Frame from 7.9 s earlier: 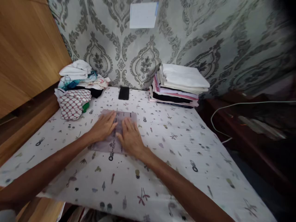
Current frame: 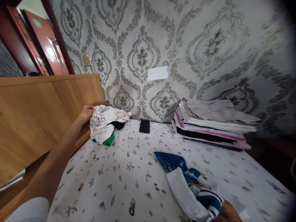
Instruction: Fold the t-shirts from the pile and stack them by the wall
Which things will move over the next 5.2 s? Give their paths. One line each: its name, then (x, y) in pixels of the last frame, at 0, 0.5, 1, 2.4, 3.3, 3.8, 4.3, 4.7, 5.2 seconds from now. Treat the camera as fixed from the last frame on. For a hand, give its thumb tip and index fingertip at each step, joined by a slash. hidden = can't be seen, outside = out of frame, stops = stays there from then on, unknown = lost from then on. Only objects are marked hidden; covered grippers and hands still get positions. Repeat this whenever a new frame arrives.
blue and white spider t-shirt: hidden (190, 187) (192, 195) outside (174, 189) (191, 202) (173, 201) (178, 207) (176, 206)
white shirt with red lattice pattern: (98, 117) (102, 128) (100, 138) stops
left hand: (96, 107)/(96, 106) (94, 105)/(98, 106) (98, 118)/(99, 116) (125, 181)/(122, 177) unknown

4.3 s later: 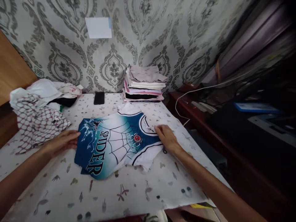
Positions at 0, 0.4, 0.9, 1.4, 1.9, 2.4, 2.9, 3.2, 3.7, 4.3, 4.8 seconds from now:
left hand: (85, 137)/(82, 137) (83, 146)/(86, 143) (77, 163)/(72, 163) (89, 120)/(86, 120) (97, 110)/(99, 109) (114, 105)/(115, 106) (126, 104)/(126, 103) (126, 99)/(126, 98) (95, 112)/(93, 113) (89, 125)/(88, 123) (86, 125)/(88, 118)
right hand: (154, 126)/(155, 128) (156, 142)/(156, 141) (162, 165)/(163, 161) (136, 108)/(138, 110) (133, 105)/(134, 107) (133, 107)/(133, 107) (137, 110)/(138, 110) (141, 111)/(140, 112) (143, 122)/(142, 117) (89, 127)/(92, 126) (90, 128)/(92, 129)

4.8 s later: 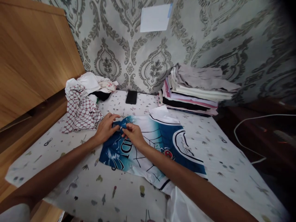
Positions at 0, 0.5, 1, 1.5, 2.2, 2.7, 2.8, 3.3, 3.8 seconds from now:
blue and white spider t-shirt: (149, 148) (148, 146) (149, 145) (148, 144) (147, 151) (144, 148) (143, 148) (143, 151) (144, 154)
left hand: (117, 125)/(120, 118) (117, 119)/(118, 119) (113, 124)/(121, 122) (115, 114)/(113, 115) (115, 115)/(118, 112) (103, 166)/(112, 163) (97, 171)/(106, 174) (120, 176)/(123, 173) (124, 201)/(120, 199)
right hand: (121, 129)/(123, 130) (118, 135)/(122, 139) (117, 134)/(118, 137) (123, 131)/(119, 132) (123, 114)/(123, 116) (123, 113)/(122, 113) (123, 115)/(122, 110) (143, 199)/(141, 198) (202, 208)/(205, 192)

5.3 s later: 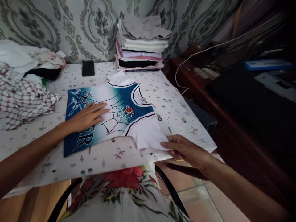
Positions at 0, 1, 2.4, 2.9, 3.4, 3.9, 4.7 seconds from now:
left hand: (103, 118)/(109, 110) (93, 102)/(94, 94) (117, 73)/(116, 73) (121, 66)/(120, 66) (80, 90)/(81, 91) (73, 96)/(77, 98) (71, 93)/(74, 95)
right hand: (159, 143)/(169, 148) (163, 126)/(173, 131) (136, 80)/(135, 85) (123, 73)/(124, 68) (127, 69)/(129, 69) (139, 93)/(136, 94) (132, 90)/(131, 93)

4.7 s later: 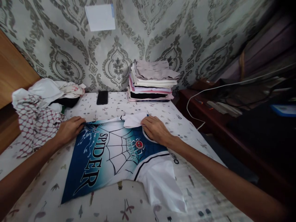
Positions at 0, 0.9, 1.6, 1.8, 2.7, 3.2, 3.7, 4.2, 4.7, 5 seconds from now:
left hand: (83, 124)/(85, 124) (133, 114)/(135, 116) (139, 115)/(136, 118) (138, 123)/(141, 124) (118, 130)/(120, 129) (82, 129)/(87, 129) (105, 123)/(107, 119) (102, 131)/(103, 120) (95, 151)/(98, 140) (137, 160)/(151, 156)
right hand: (143, 125)/(141, 127) (150, 118)/(147, 118) (148, 118)/(144, 115) (149, 118)/(145, 115) (136, 140)/(132, 132) (138, 131)/(137, 135) (130, 119)/(126, 116) (126, 122)/(125, 114) (167, 138)/(163, 139) (171, 187)/(176, 195)

